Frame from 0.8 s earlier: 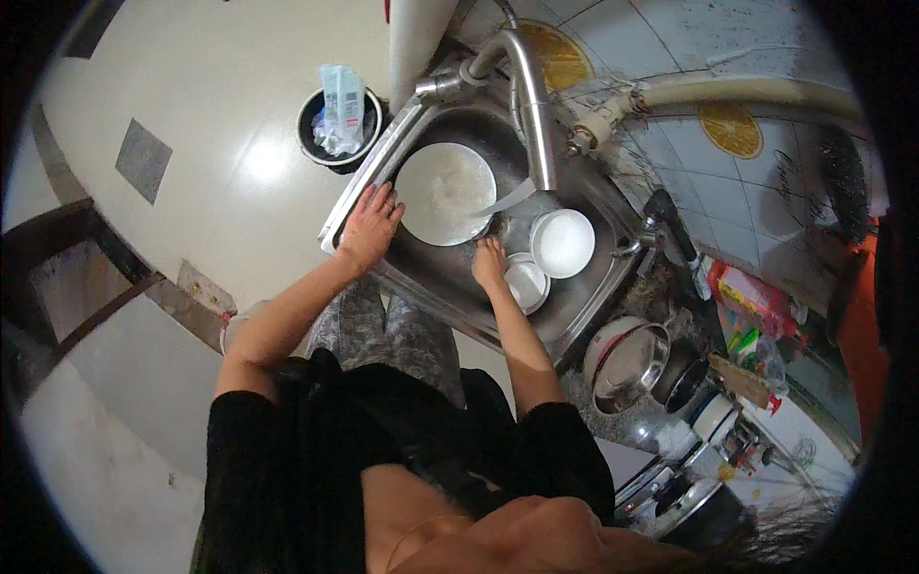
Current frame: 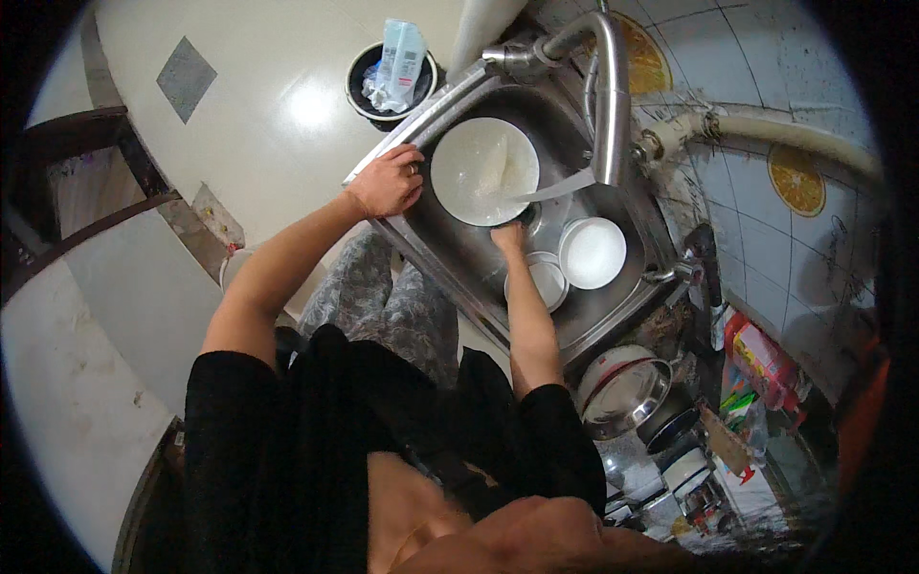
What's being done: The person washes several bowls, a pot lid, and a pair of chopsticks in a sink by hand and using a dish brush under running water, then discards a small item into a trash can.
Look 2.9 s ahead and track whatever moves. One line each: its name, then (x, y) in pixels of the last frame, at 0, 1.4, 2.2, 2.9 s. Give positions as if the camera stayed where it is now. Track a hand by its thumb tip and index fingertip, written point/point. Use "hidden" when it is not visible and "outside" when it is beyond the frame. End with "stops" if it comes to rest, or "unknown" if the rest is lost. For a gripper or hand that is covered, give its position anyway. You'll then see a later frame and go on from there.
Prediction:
round metal sink strainer: (523, 214) (523, 212) (526, 241) (482, 247)
left hand: (416, 191)/(412, 185) (494, 238)/(499, 220) (506, 260)/(509, 252) (398, 248)/(420, 215)
right hand: (493, 222)/(498, 214) (511, 236)/(509, 238) (523, 277)/(531, 261) (479, 266)/(485, 267)

